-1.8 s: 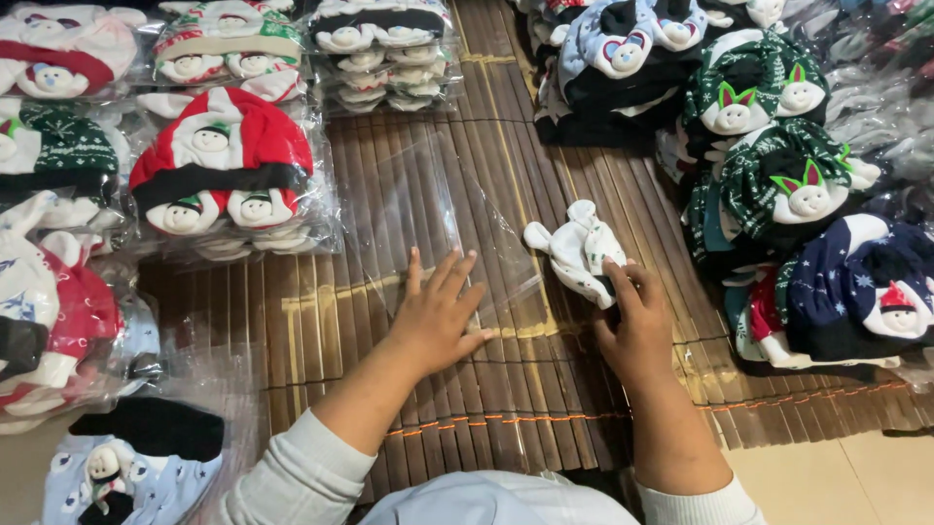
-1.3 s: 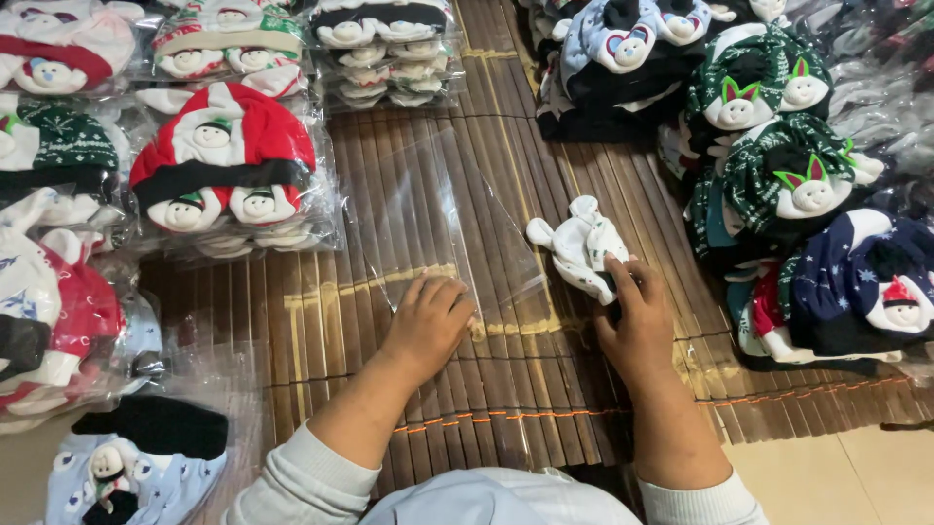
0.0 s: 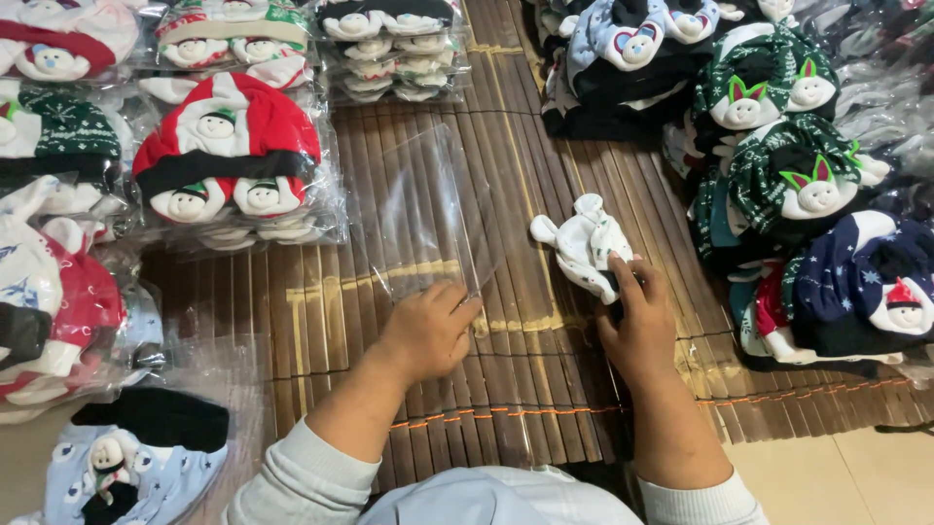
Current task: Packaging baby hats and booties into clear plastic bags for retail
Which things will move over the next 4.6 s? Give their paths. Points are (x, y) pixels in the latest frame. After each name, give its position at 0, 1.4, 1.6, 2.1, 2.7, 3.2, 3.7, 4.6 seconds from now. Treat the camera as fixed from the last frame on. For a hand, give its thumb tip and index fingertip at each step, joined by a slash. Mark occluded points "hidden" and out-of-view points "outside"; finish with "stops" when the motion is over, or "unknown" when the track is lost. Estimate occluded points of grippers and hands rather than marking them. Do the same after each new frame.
clear plastic bag: (426, 216) (432, 212) (433, 213) (435, 214) (430, 218) (436, 220) (496, 256) (477, 254)
white baby hat and booties set: (587, 248) (534, 325) (521, 343) (543, 294) (504, 304) (520, 300) (515, 266) (493, 257)
left hand: (473, 324)/(480, 302) (454, 295)/(452, 268) (456, 294)/(454, 269) (470, 305)/(470, 277) (454, 298)/(471, 278) (485, 307)/(483, 273) (547, 318)/(553, 284) (545, 325)/(550, 292)
right hand: (604, 306)/(611, 260) (589, 380)/(563, 317) (586, 388)/(556, 333) (573, 339)/(571, 285) (532, 364)/(541, 303) (543, 353)/(567, 308) (550, 332)/(569, 300) (520, 333)/(517, 298)

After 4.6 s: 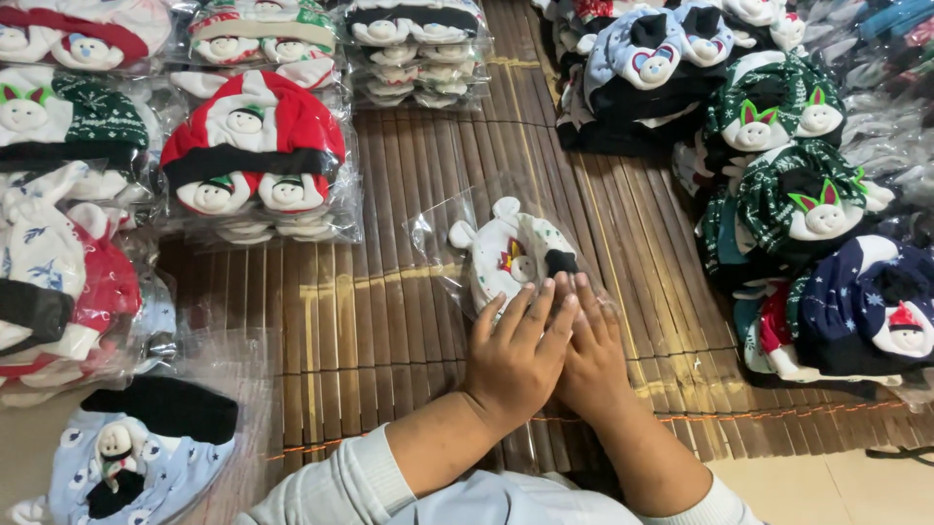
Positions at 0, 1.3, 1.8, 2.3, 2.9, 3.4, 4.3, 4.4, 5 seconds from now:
clear plastic bag: (504, 255) (500, 259) (498, 261) (509, 261) (509, 268) (487, 287) (479, 292) stops
white baby hat and booties set: (517, 260) (496, 242) (494, 236) (503, 237) (502, 239) (488, 256) (480, 259) stops
left hand: (571, 327)/(577, 296) (565, 344)/(574, 315) (515, 325)/(509, 280) (453, 302)/(426, 267) (440, 300)/(418, 263) (466, 246)/(455, 201) (475, 258)/(470, 209) (474, 257)/(470, 210) (470, 265)/(469, 215)
right hand: (539, 335)/(539, 301) (482, 322)/(475, 279) (528, 345)/(511, 287) (635, 264)/(624, 271) (588, 268)/(586, 272) (525, 238)/(531, 211) (482, 250)/(479, 211) (481, 249)/(478, 212) (481, 266)/(477, 220)

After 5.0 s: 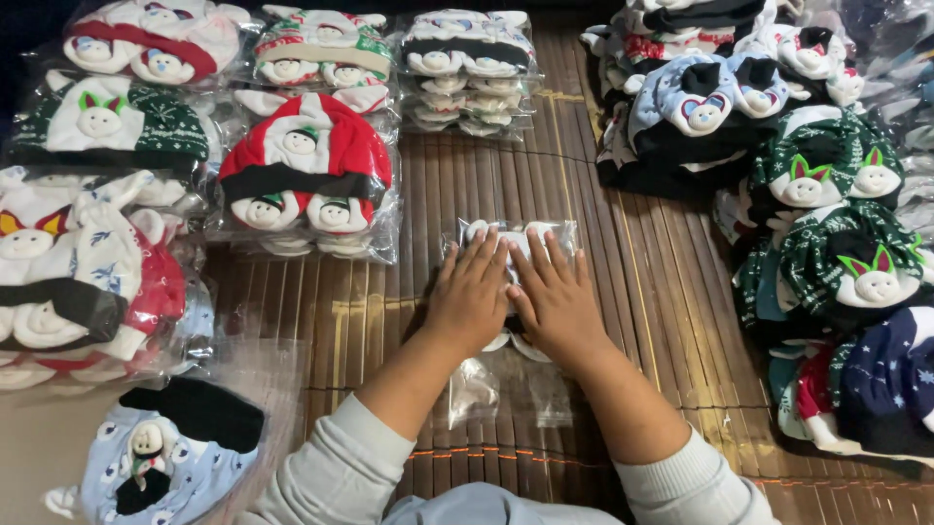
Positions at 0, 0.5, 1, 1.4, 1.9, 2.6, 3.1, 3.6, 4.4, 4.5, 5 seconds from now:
left hand: (501, 291)/(504, 242) (498, 303)/(502, 251) (460, 315)/(449, 271) (449, 330)/(428, 312) (435, 337)/(430, 336) (453, 349)/(430, 324) (453, 334)/(441, 326) (432, 338)/(426, 319) (432, 338)/(425, 315) (431, 339)/(424, 315) (441, 351)/(439, 342)
right hand: (513, 293)/(512, 248) (504, 303)/(507, 257) (582, 318)/(594, 292) (584, 342)/(587, 334) (585, 351)/(588, 347) (574, 354)/(580, 349) (573, 346)/(576, 348) (580, 357)/(577, 354) (583, 344)/(582, 351) (584, 343)/(584, 351) (577, 359)/(579, 358)

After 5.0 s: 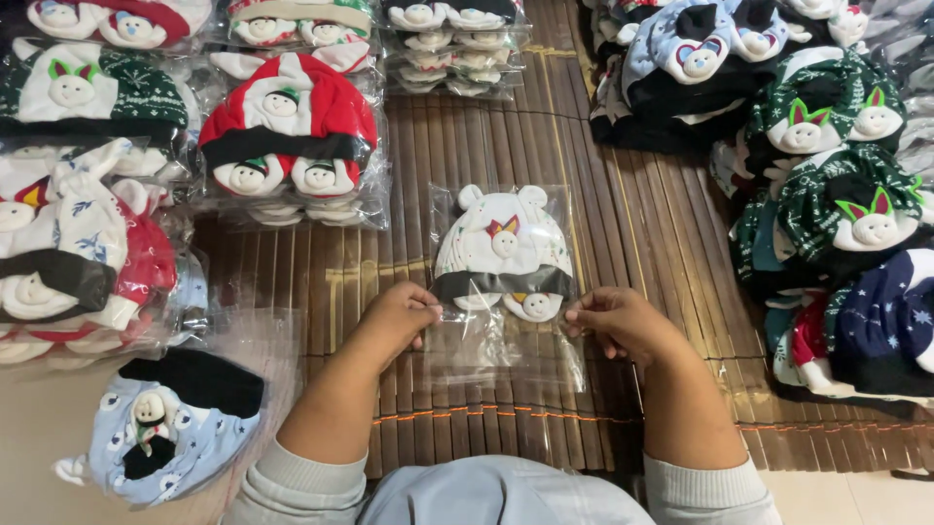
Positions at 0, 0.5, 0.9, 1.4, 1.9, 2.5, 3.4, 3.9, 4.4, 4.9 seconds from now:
clear plastic bag: (504, 286) (502, 283) (501, 282) (501, 247) (509, 231) (504, 238) (506, 249) stops
white baby hat and booties set: (504, 254) (502, 255) (501, 254) (501, 243) (509, 230) (504, 238) stops
left hand: (438, 313)/(436, 306) (437, 316)/(431, 297) (434, 311)/(427, 291) (427, 294)/(416, 248) (415, 303)/(444, 277) (433, 295)/(426, 274) (457, 252)/(449, 225) (501, 232)/(497, 187) (504, 231)/(499, 191) (504, 234)/(498, 197)
right hand: (573, 315)/(574, 314) (574, 322)/(575, 316) (575, 318)/(576, 314) (582, 297)/(579, 296) (581, 301)/(586, 295) (583, 289)/(582, 292) (567, 258)/(579, 232) (508, 237)/(507, 196) stops

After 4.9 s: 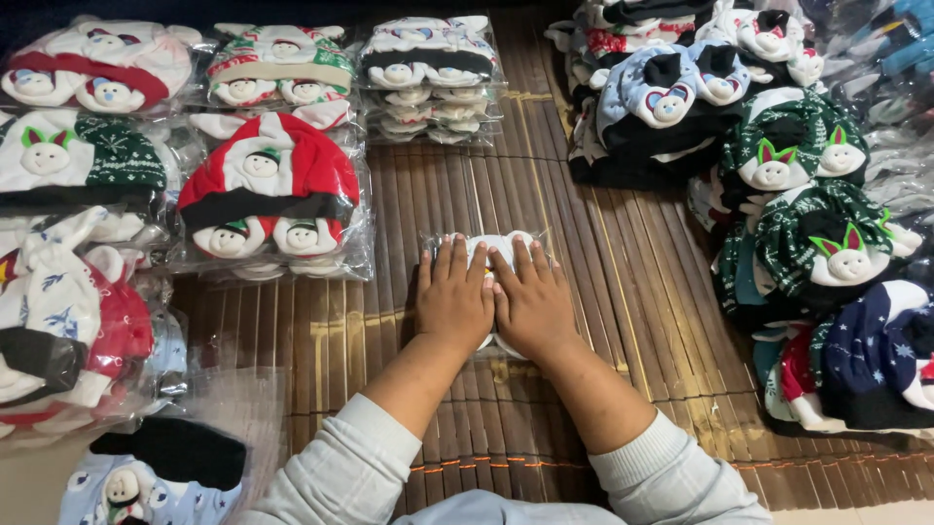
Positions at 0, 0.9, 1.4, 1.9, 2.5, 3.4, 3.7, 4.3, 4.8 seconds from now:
clear plastic bag: (489, 295) (489, 295) (488, 294) (490, 296) (488, 296) (440, 194) (437, 184) stops
white baby hat and booties set: (489, 293) (489, 294) (488, 292) (493, 295) (488, 293) (440, 194) (438, 184) stops
left hand: (489, 282)/(482, 245) (487, 282)/(480, 243) (486, 281)/(479, 241) (472, 272)/(446, 226) (475, 303)/(462, 257) (447, 300)/(425, 255) (448, 301)/(426, 260) (448, 297)/(423, 263) (445, 300)/(420, 266)
right hand: (496, 288)/(492, 250) (495, 287)/(491, 251) (494, 288)/(491, 250) (526, 268)/(530, 231) (476, 345)/(480, 282) (422, 250)/(421, 189) (414, 239)/(416, 179) (411, 230)/(415, 170) (583, 144)/(585, 122)

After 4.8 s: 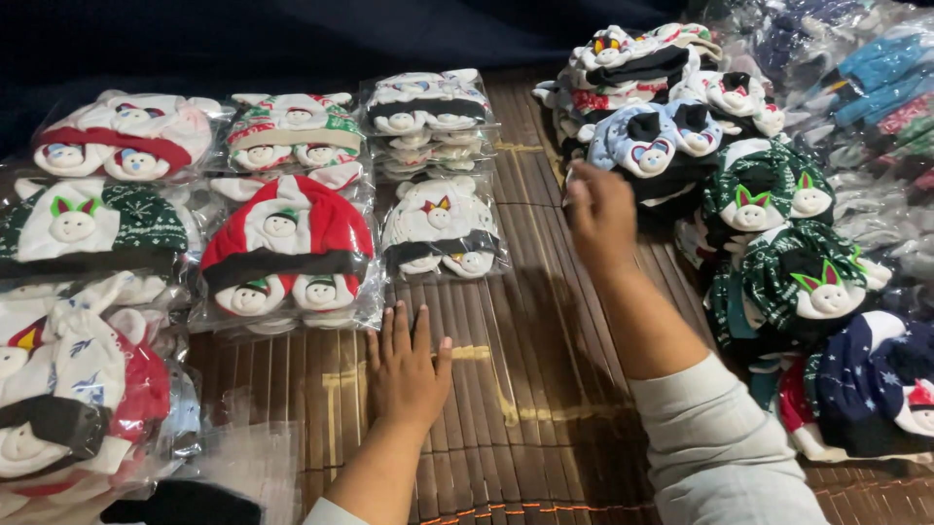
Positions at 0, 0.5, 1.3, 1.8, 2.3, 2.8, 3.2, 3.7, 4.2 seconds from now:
light blue baby hat with black brim: (649, 152) (649, 152) (642, 146) (636, 147) (673, 64) (486, 313) (489, 366) (487, 381) (490, 403)
light blue baby bootie: (645, 143) (645, 143) (643, 139) (640, 135) (658, 65) (498, 297) (495, 395) (481, 424) (420, 393)
light blue baby bootie: (695, 128) (699, 127) (695, 111) (693, 113) (718, 32) (525, 240) (536, 347) (535, 387) (557, 375)
left hand: (450, 341)/(424, 308) (447, 342)/(421, 306) (446, 345)/(420, 307) (446, 343)/(419, 306) (445, 343)/(419, 307) (430, 341)/(418, 310) (424, 348)/(418, 313) (507, 473)/(501, 398) (400, 411)/(400, 366)
right hand: (576, 188)/(576, 167) (706, 127)/(692, 166) (677, 128)/(700, 134) (695, 117)/(729, 129) (722, 32)/(744, 49) (530, 251)/(537, 257) (540, 364)/(551, 365) (543, 438)/(556, 419) (564, 394)/(554, 365)

